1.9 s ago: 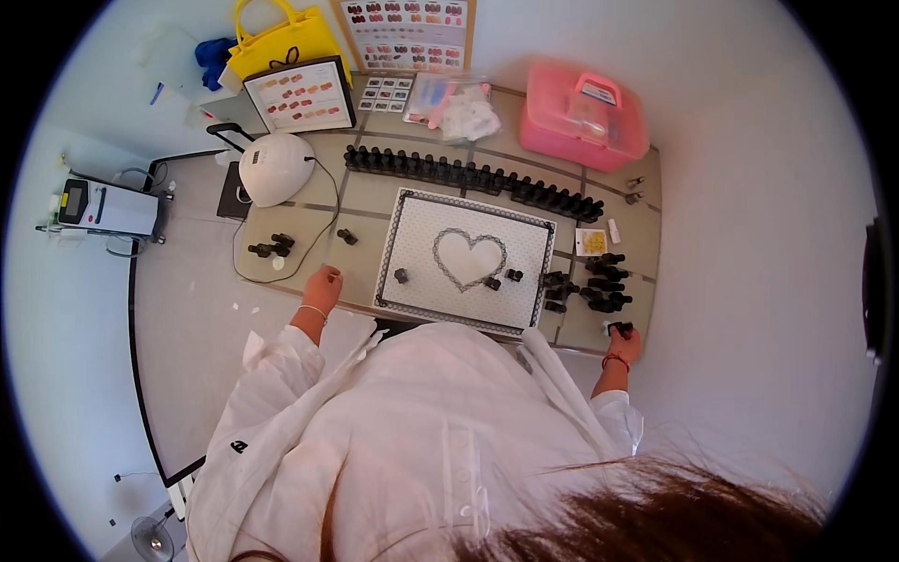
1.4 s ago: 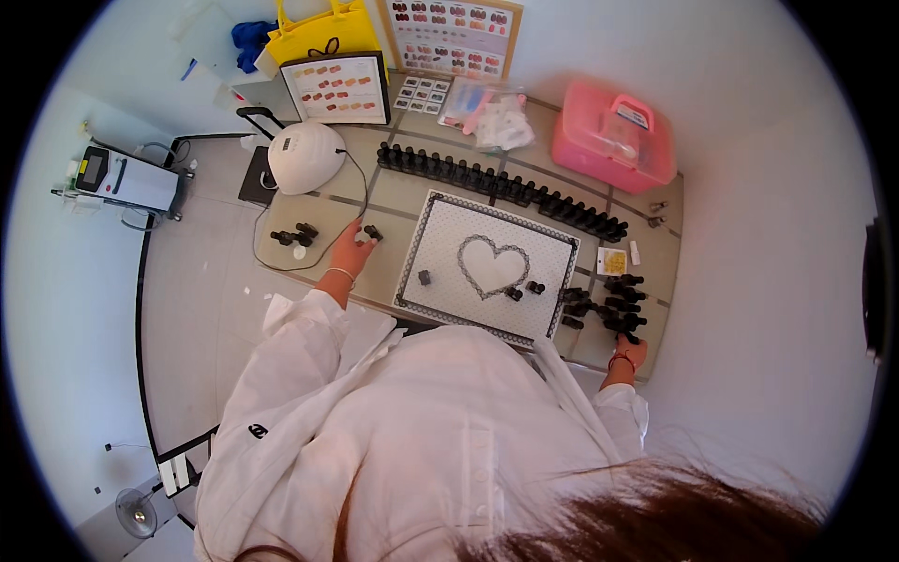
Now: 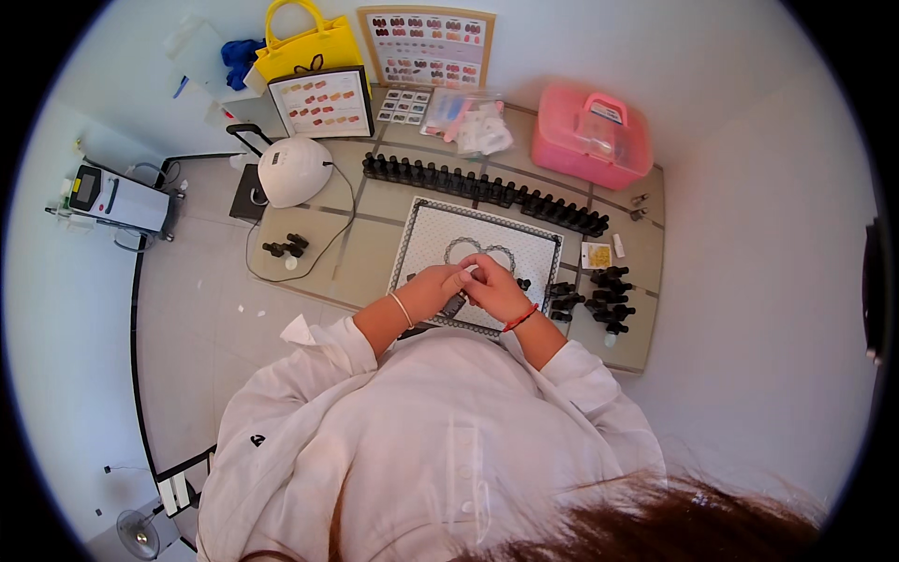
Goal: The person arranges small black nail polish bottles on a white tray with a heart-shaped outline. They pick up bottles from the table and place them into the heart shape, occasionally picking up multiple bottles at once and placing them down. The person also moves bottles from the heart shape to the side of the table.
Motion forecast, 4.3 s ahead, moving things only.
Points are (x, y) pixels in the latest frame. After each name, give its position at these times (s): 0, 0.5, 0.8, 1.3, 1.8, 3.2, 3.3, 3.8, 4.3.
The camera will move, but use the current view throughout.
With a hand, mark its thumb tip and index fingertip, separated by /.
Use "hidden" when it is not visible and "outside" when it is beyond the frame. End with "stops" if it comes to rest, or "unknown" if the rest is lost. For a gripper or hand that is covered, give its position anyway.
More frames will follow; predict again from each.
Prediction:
black nail polish bottle: (455, 302) (468, 293) (471, 287) (479, 293) (468, 300) (444, 291) (450, 290) (456, 278) (457, 279)
black nail polish bottle: (292, 249) (292, 249) (292, 249) (292, 249) (292, 249) (276, 239) (270, 236) (269, 241) (276, 247)
black nail polish bottle: (298, 240) (298, 240) (298, 240) (298, 240) (298, 240) (289, 229) (284, 227) (285, 229) (293, 232)
black nail polish bottle: (274, 249) (274, 249) (274, 249) (274, 249) (282, 255) (262, 248) (255, 245) (252, 247) (257, 253)
left hand: (466, 271)/(467, 287) (451, 260)/(468, 288) (460, 275)/(464, 295) (361, 260)/(353, 249) (286, 260)/(282, 241) (284, 217)/(293, 226) (282, 215)/(292, 222) (282, 212)/(295, 223) (282, 218)/(300, 226)
right hand: (460, 278)/(460, 270) (479, 265)/(480, 279) (485, 261)/(483, 284) (490, 282)/(495, 295) (481, 290)/(484, 304) (449, 288)/(454, 296) (448, 285)/(457, 288) (456, 281)/(462, 277) (460, 279)/(462, 280)

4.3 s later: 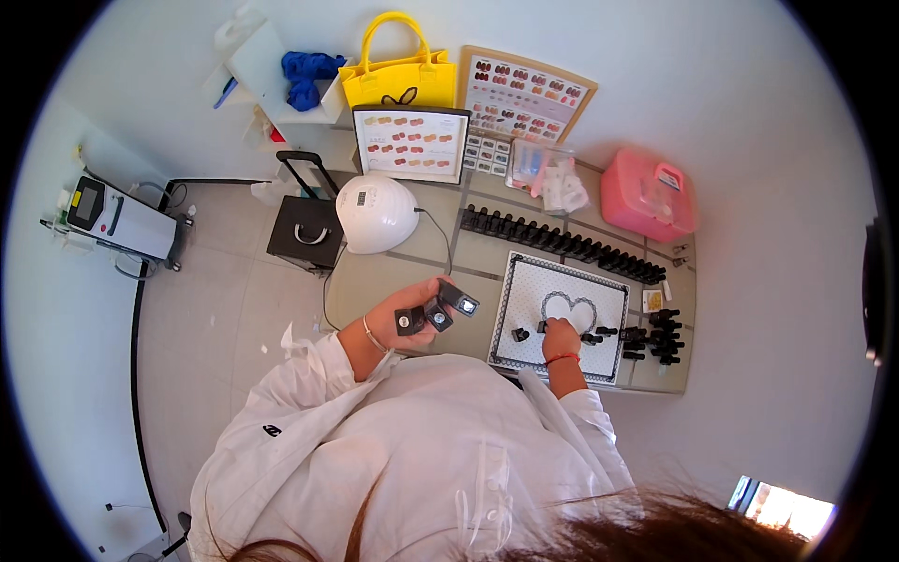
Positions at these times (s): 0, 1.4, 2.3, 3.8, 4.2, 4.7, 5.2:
black nail polish bottle: (409, 320) (425, 330) (431, 326) (426, 328) (427, 329) (425, 332) (416, 337)

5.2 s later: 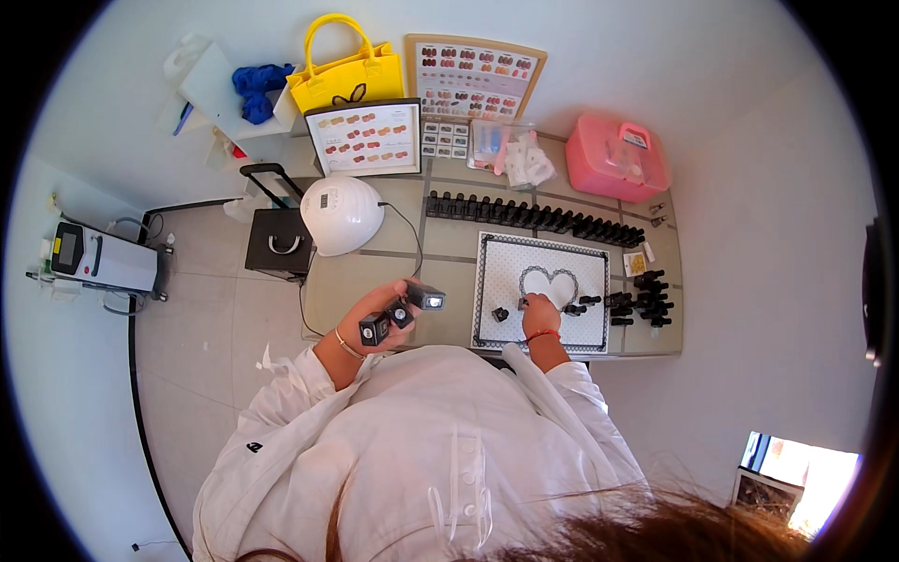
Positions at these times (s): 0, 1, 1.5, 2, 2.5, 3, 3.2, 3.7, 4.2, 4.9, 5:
black nail polish bottle: (400, 315) (448, 322) (486, 336) (592, 340) (590, 325) (590, 324) (591, 324) (602, 323) stops
black nail polish bottle: (427, 296) (457, 303) (498, 318) (555, 273) (611, 288) (606, 312) (571, 286) (470, 271) (476, 272) (519, 277) (528, 278)
black nail polish bottle: (374, 329) (440, 343) (470, 357) (492, 291) (550, 310) (560, 312) (546, 299) hidden hidden hidden hidden
black nail polish bottle: (621, 322) (621, 322) (621, 322) (621, 322) (621, 322) (621, 322) (621, 322) (622, 321) (627, 326) (646, 367) (644, 367)
black nail polish bottle: (621, 312) (621, 312) (621, 312) (621, 312) (621, 312) (621, 312) (621, 312) (621, 312) (629, 315) (648, 348) (646, 348)
left hand: (398, 285)/(416, 288) (438, 304)/(441, 293) (475, 312)/(478, 305) (521, 264)/(541, 264) (573, 278)/(594, 279) (571, 290)/(578, 300) (543, 264)/(542, 274) (462, 274)/(454, 266) (471, 280)/(464, 268) (510, 287)/(514, 260) (521, 293)/(526, 265)
right hand: (525, 306)/(528, 303) (454, 325)/(446, 333) (490, 343)/(486, 354) (584, 347)/(584, 355) (583, 335)/(594, 326) (586, 338)/(596, 321) (591, 342)/(597, 334) (617, 323)/(625, 309) (639, 327)/(637, 322) (655, 356)/(651, 341) (653, 355)/(649, 340)

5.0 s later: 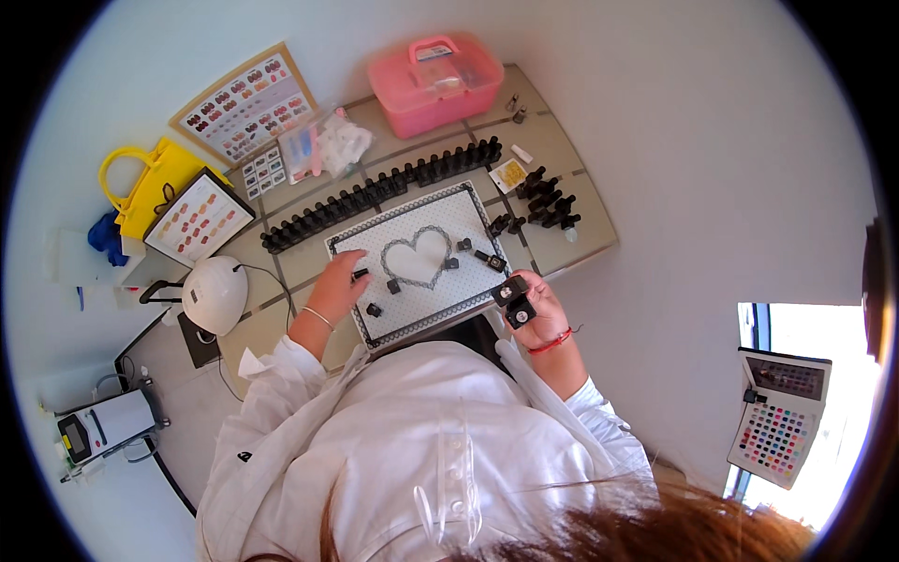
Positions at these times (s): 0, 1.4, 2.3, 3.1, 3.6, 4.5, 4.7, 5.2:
black nail polish bottle: (521, 312) (403, 312) (371, 317) (355, 320) (360, 305) (353, 313) (352, 313) (343, 316)
black nail polish bottle: (510, 291) (437, 306) (401, 314) (384, 314) (390, 302) (383, 309) (383, 310) (372, 312)
black nail polish bottle: (517, 225) (517, 225) (517, 225) (518, 216) (545, 237) (522, 243) (523, 238) (521, 232)
black nail polish bottle: hidden hidden hidden (520, 228) (539, 265) (523, 257) (524, 247) (524, 247)
left hand: (373, 284)/(366, 254) (430, 327)/(425, 292) (397, 333)/(389, 306) (379, 335)/(369, 311) (385, 324)/(376, 298) (378, 329)/(367, 305) (378, 330)/(367, 305) (368, 331)/(357, 308)
right hand: (532, 289)/(518, 274) (456, 312)/(462, 283) (507, 249)/(509, 234) (529, 222)/(528, 210) (553, 248)/(542, 233) (531, 251)/(533, 238) (529, 243)/(532, 233) (526, 239)/(529, 226)

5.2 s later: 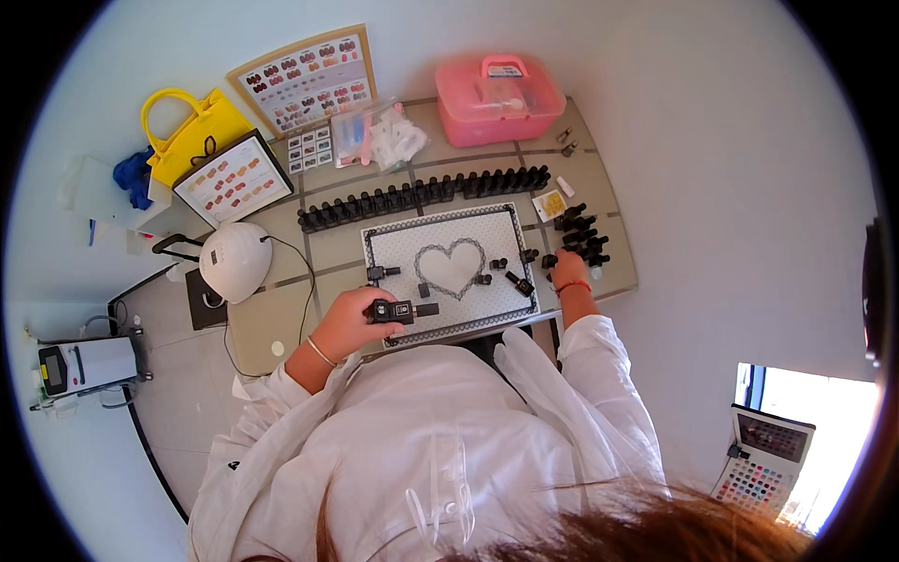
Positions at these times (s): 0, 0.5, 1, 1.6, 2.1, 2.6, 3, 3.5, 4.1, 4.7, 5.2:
black nail polish bottle: (378, 311) (378, 309) (379, 309) (390, 310) (384, 317) (396, 308) (420, 314) (460, 312) (509, 351) (507, 341) (536, 280)
black nail polish bottle: (409, 312) (411, 311) (412, 309) (421, 311) (417, 316) (431, 302) (452, 314) (499, 314) (538, 336) (528, 327) (499, 321)
black nail polish bottle: (530, 256) (526, 254) (569, 238) (534, 249) (524, 263) stops
left hand: (399, 330)/(392, 305) (401, 329)/(392, 306) (401, 329)/(394, 304) (410, 330)/(403, 305) (406, 334)/(399, 309) (423, 326)/(410, 302) (445, 330)/(436, 307) (471, 313)/(465, 316) (526, 327)/(527, 338) (522, 312)/(526, 323) (516, 277)/(527, 296)
right hand: (553, 268)/(558, 257) (532, 257)/(534, 245) (571, 229)/(568, 239) (551, 247)/(550, 251) (530, 264)/(536, 261) (459, 299)/(449, 292) (468, 295)/(458, 294) (521, 299)/(510, 296) (571, 330)/(564, 328) (560, 318)/(551, 309) (508, 324)/(525, 299)

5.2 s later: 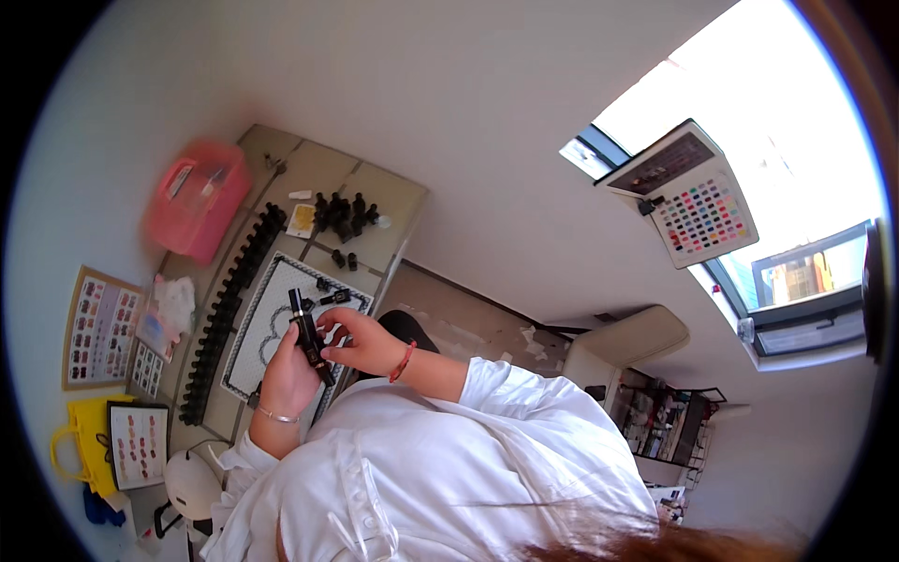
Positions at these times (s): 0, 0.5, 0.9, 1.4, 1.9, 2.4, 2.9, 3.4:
black nail polish bottle: (301, 312) (283, 338) (249, 370) (226, 419) (223, 415) (213, 412) (209, 410) (202, 406)
black nail polish bottle: (319, 360) (317, 356) (315, 351) (327, 318) (328, 314) (345, 306) (355, 329) (341, 327)
left hand: (293, 323)/(317, 322) (280, 338)/(306, 330) (251, 374)/(265, 370) (234, 417)/(223, 415) (229, 406)/(226, 417) (219, 403)/(216, 413) (216, 402)/(215, 416) (239, 405)/(231, 412)
right hand: (329, 353)/(322, 324) (329, 369)/(316, 335) (327, 363)/(311, 332) (332, 327)/(325, 303) (333, 324)/(325, 299) (348, 314)/(342, 291) (361, 334)/(356, 324) (342, 326)/(339, 318)

